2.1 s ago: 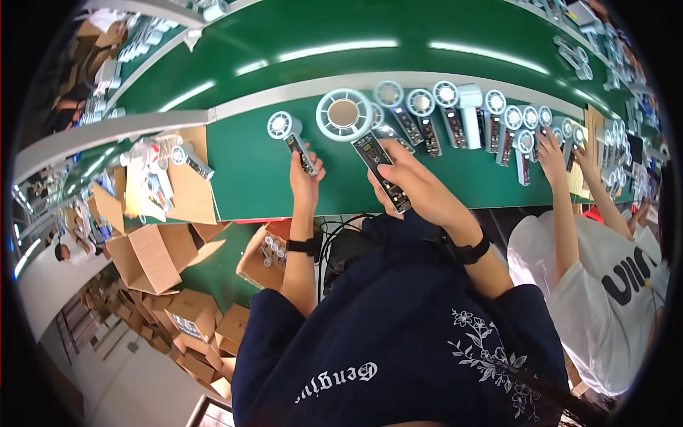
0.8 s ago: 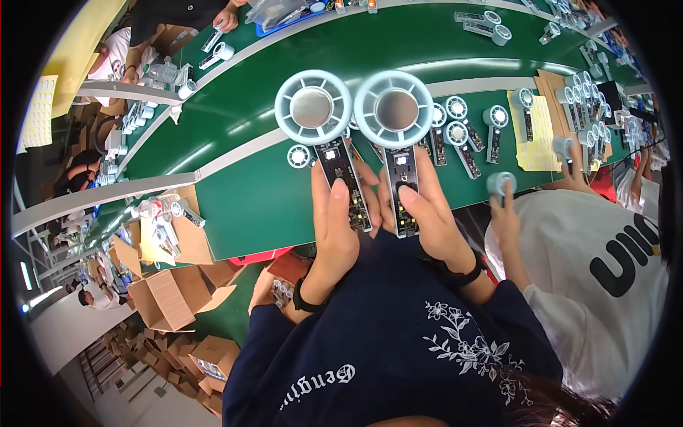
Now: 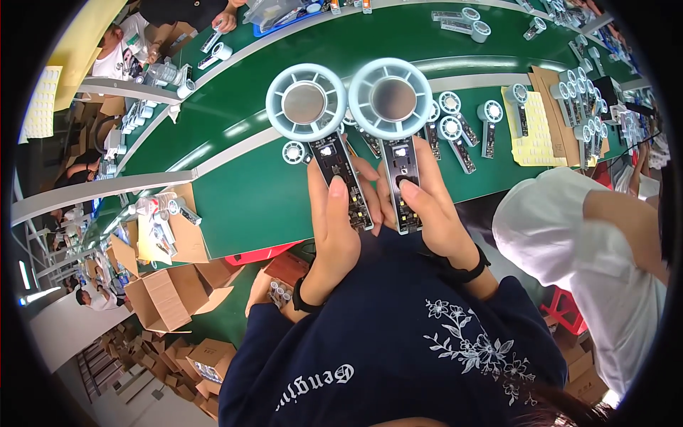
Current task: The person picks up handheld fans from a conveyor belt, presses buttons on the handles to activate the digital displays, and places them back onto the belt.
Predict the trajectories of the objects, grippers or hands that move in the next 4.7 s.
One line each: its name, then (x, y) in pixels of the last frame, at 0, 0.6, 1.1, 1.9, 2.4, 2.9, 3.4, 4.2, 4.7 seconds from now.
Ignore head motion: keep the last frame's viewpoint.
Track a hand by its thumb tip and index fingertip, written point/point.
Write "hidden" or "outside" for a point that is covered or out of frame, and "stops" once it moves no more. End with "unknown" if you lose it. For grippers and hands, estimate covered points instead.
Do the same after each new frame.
light blue handheld fan: (322, 141) (312, 142) (307, 141) (317, 149) (325, 136) (419, 106) (476, 121) (477, 111) (478, 113)
light blue handheld fan: (396, 139) (388, 139) (381, 139) (388, 150) (394, 144) (485, 128) (514, 145) (511, 142) (507, 120)
left hand: (334, 178)/(340, 141) (330, 178)/(338, 139) (322, 175)/(336, 137) (335, 182)/(342, 149) (334, 162)/(350, 140) (407, 122)/(416, 130) (472, 146)/(470, 155) (481, 147)/(477, 147) (475, 159)/(473, 166)
right hand: (404, 185)/(387, 136) (398, 183)/(383, 136) (391, 180)/(378, 136) (398, 191)/(388, 144) (402, 167)/(390, 135) (484, 143)/(474, 146) (514, 163)/(507, 167) (513, 159)/(505, 160) (503, 77)/(495, 71)

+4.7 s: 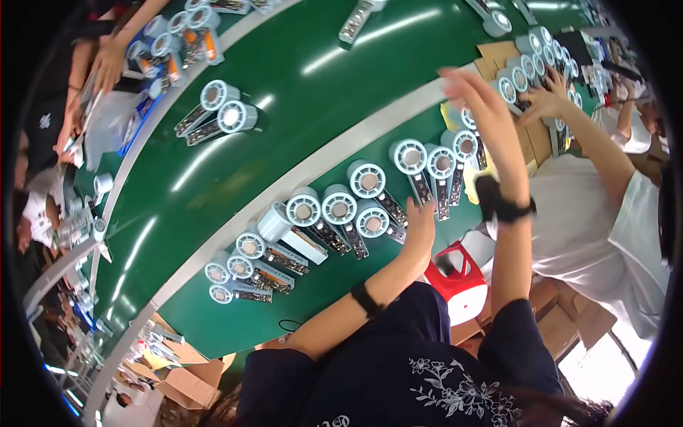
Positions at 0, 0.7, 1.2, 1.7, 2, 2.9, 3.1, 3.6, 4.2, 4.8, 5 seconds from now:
light blue handheld fan: (162, 336) (162, 336) (167, 325) (196, 350) (251, 327) (322, 281) (300, 290) (267, 285) (285, 285) stops
light blue handheld fan: (361, 15) (434, 18) (322, 315) (279, 366) (306, 390) (453, 349) (403, 378) (350, 396) (364, 400) (363, 411) (358, 410)
left hand: (428, 199)/(427, 197) (199, 332)/(197, 340) (182, 299)/(187, 298) (220, 322)/(221, 300) (268, 344)/(270, 317) (350, 331)/(359, 301) (329, 346)/(333, 310) (290, 348)/(298, 320) (306, 347)/(314, 315) (313, 366)/(323, 335) (314, 368)/(324, 337)
right hand: (454, 89)/(440, 76) (451, 45)/(438, 26) (389, 294)/(364, 280) (337, 328)/(313, 298) (353, 343)/(329, 307) (430, 318)/(404, 280) (400, 334)/(378, 294) (374, 339)/(352, 307) (383, 343)/(359, 305) (385, 350)/(360, 317) (381, 350)/(356, 317)

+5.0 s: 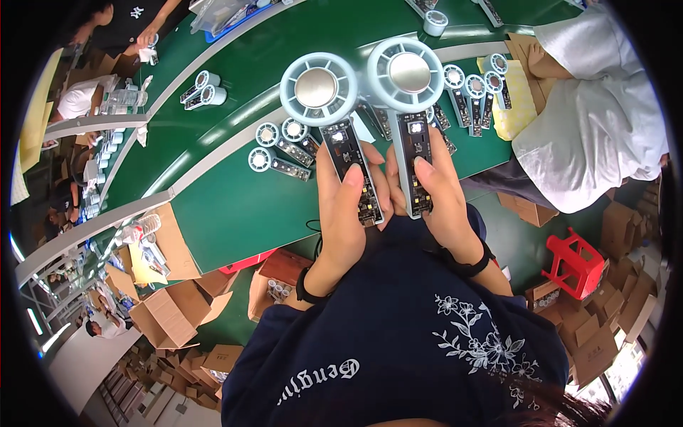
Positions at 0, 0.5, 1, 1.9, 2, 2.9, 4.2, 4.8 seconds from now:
light blue handheld fan: (333, 125) (328, 132) (329, 134) (328, 136) (328, 139) (402, 92) (441, 110) (454, 105)
light blue handheld fan: (410, 113) (406, 117) (408, 121) (406, 123) (411, 126) (496, 112) (514, 114) (524, 104)
left hand: (351, 161)/(366, 147) (349, 165)/(363, 150) (346, 167)/(361, 152) (349, 166)/(361, 143) (346, 162)/(356, 140) (391, 114)/(394, 107) (449, 119)/(438, 118) (325, 107)/(323, 93)
right hand: (420, 159)/(396, 143) (419, 165)/(394, 144) (420, 166)/(395, 148) (420, 162)/(395, 141) (422, 157)/(397, 137) (495, 127)/(486, 134) (514, 117)/(510, 124) (433, 59)/(438, 50)

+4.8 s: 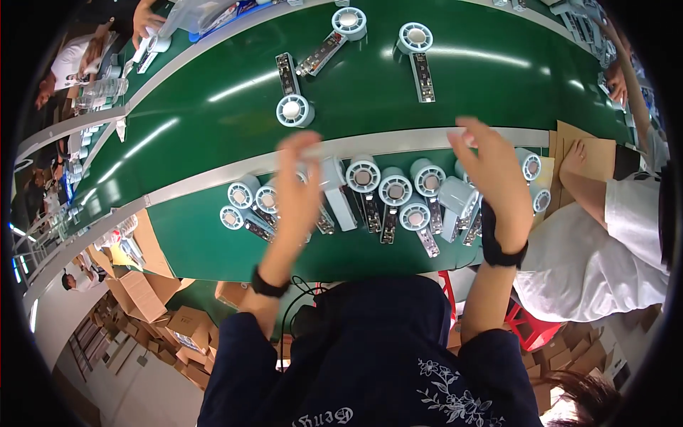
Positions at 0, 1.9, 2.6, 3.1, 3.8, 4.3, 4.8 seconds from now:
light blue handheld fan: (291, 95) (199, 185) (256, 257) (266, 275) (289, 312) (286, 312) (292, 311)
light blue handheld fan: (335, 38) (182, 178) (188, 213) stops
light blue handheld fan: (418, 56) (377, 222) (366, 243) (384, 265) (370, 289) (368, 293) (374, 289)
left hand: (312, 156)/(313, 137) (210, 194)/(200, 192) (264, 265)/(272, 247) (286, 280)/(293, 251) (314, 311)/(311, 270) stops
right hand: (456, 128)/(466, 111) (357, 249)/(366, 227) (378, 264)/(367, 241) (390, 289)/(384, 246) (371, 313)/(365, 265) (370, 319)/(362, 270) (373, 314)/(366, 269)

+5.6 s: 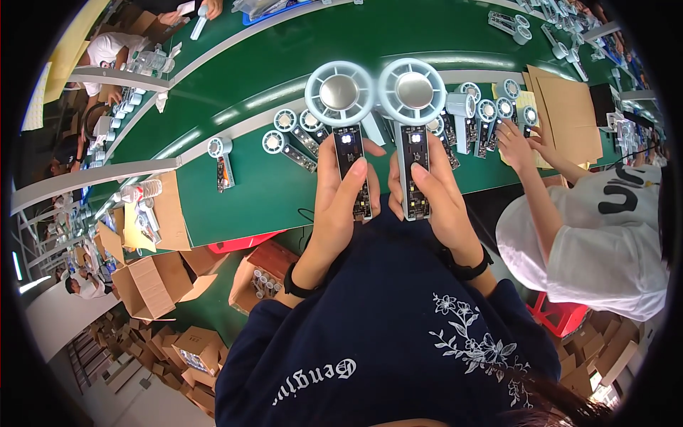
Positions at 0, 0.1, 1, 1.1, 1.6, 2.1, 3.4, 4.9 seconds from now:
light blue handheld fan: (345, 126) (345, 126) (350, 128) (353, 125) (386, 109) (453, 100) hidden hidden
light blue handheld fan: (222, 159) (222, 159) (222, 159) (222, 159) (222, 159) (222, 159) (222, 159) (294, 116)
light blue handheld fan: (413, 126) (413, 127) (418, 130) (420, 130) (441, 123) (487, 121) hidden hidden
light blue handheld fan: hidden hidden hidden hidden hidden hidden (534, 53) (479, 105)
left hand: (359, 159)/(360, 133) (358, 158)/(359, 133) (357, 148)/(361, 129) (359, 146)/(364, 127) (390, 127)/(393, 113) (457, 115)/(458, 112) (268, 194)/(263, 189) (300, 146)/(291, 127)
right hand: (417, 166)/(403, 135) (416, 166)/(402, 135) (425, 155)/(410, 131) (426, 154)/(413, 131) (444, 143)/(434, 125) (487, 136)/(479, 124) (532, 54)/(543, 49) (495, 137)/(466, 117)

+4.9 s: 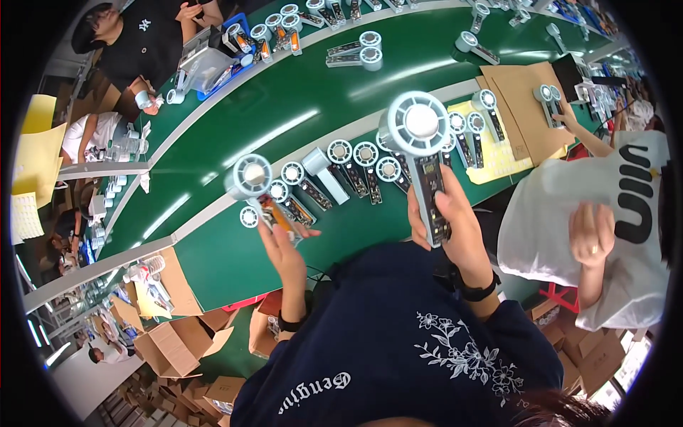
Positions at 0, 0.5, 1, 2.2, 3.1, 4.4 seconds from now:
light blue handheld fan: (263, 197) (308, 187) (297, 179) (213, 281) hidden (210, 241)
light blue handheld fan: (424, 156) (415, 192) (389, 188) (252, 276) (245, 236) (258, 246)
left hand: (274, 224)/(264, 204) (310, 219)/(298, 189) (300, 215)/(288, 186) (236, 304)/(218, 281) unknown
right hand: (443, 189)/(415, 168) (425, 228)/(409, 196) (401, 221)/(386, 196) (264, 303)/(259, 278) (258, 267)/(253, 237) (267, 279)/(261, 245)

